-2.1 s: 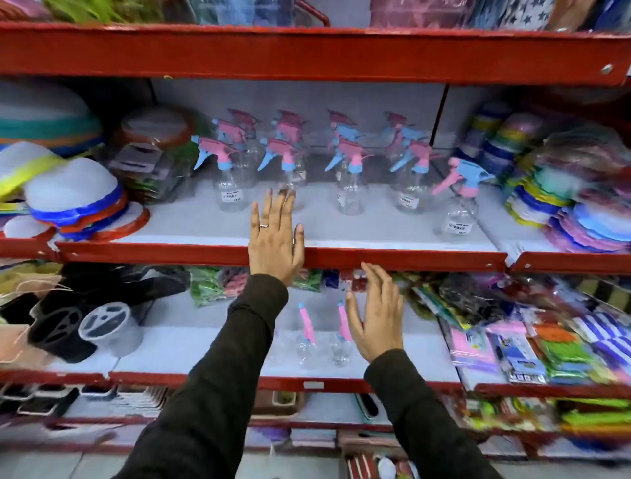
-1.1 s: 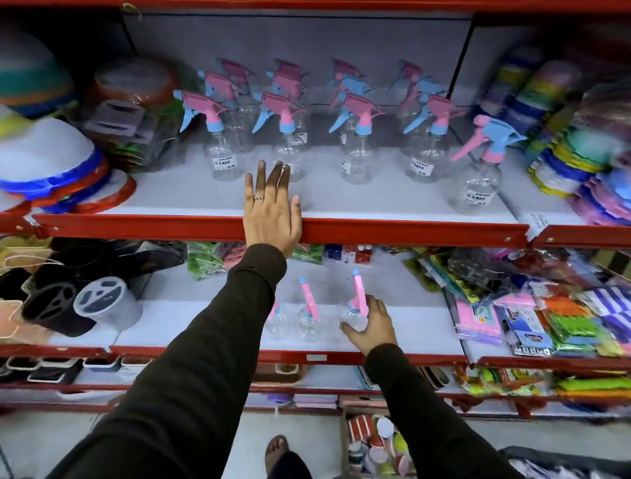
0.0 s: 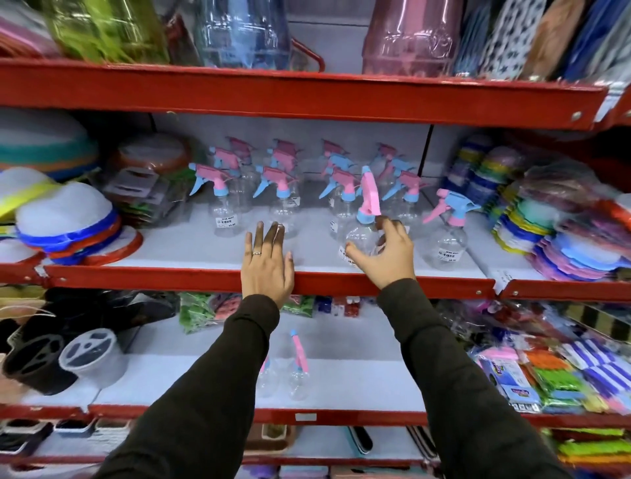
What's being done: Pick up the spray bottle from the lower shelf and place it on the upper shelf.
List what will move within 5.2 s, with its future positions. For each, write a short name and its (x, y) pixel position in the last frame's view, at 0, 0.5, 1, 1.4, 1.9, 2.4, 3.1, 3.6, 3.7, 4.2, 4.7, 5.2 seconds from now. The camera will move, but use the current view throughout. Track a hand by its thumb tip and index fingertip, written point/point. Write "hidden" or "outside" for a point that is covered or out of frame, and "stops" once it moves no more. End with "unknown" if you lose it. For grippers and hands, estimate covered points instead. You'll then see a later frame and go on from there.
clear spray bottle with pink head: (363, 225) (353, 231) stops
clear spray bottle with pink head: (299, 373) (299, 373) (299, 373) (299, 373) (299, 373) (299, 373) (300, 363) (293, 333) (289, 320) (278, 226) (275, 231) (273, 230)
left hand: (287, 253)/(277, 230) (286, 254)/(278, 230) (287, 254)/(278, 230) (287, 254)/(279, 230) (288, 255)/(278, 233) (227, 254)/(222, 228) (209, 252)/(204, 228) stops
right hand: (349, 245)/(367, 224) (339, 245)/(363, 222) (340, 241)/(362, 220) (341, 244)/(360, 224) (343, 248)/(364, 229) (306, 316)/(310, 307) (282, 381)/(302, 364) (269, 353)/(300, 329) (263, 343)/(297, 318) (253, 244)/(285, 223) (258, 244)/(291, 223) (257, 244)/(286, 225)

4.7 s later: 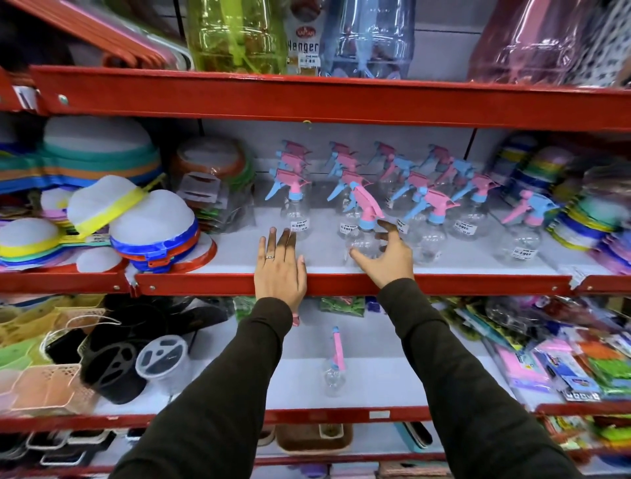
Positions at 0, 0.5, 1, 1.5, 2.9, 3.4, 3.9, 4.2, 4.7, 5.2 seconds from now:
clear spray bottle with pink head: (335, 368) (335, 368) (335, 368) (335, 368) (316, 315) (300, 228) (292, 235) stops
left hand: (299, 257)/(289, 236) (299, 257)/(289, 236) (299, 258)/(289, 237) (300, 259)/(288, 236) (251, 259)/(243, 239) (251, 261)/(243, 240) (251, 263)/(243, 244) (252, 258)/(244, 240) (269, 242)/(267, 236) (279, 243)/(276, 236)
right hand: (351, 248)/(377, 225) (348, 247)/(371, 228) (346, 243)/(375, 230) (350, 271)/(368, 268) (297, 342)/(318, 311) (281, 248)/(304, 228) (280, 254)/(303, 236) (275, 243)/(304, 230) (291, 244)/(313, 224) (295, 253)/(310, 233)

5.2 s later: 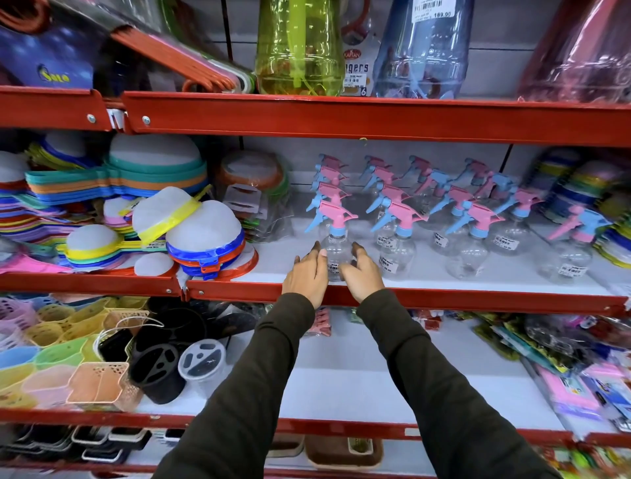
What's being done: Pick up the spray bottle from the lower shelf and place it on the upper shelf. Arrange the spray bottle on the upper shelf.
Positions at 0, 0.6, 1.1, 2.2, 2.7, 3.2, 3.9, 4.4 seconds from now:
clear spray bottle with blue head: (574, 248) (574, 248) (574, 248) (574, 248) (574, 248) (574, 248) (577, 250) (548, 249)
left hand: (323, 253)/(317, 247) (320, 257)/(316, 242) (401, 250)/(380, 243) (472, 259)/(457, 242) (481, 257)/(456, 248) (485, 264)/(465, 247) (587, 263)/(554, 252) (561, 262)/(531, 252)
right hand: (339, 263)/(351, 244) (382, 266)/(387, 245) (419, 260)/(419, 243) (500, 264)/(499, 245) (502, 267)/(493, 249) (522, 272)/(513, 252) (606, 269)/(593, 257) (579, 269)/(566, 253)

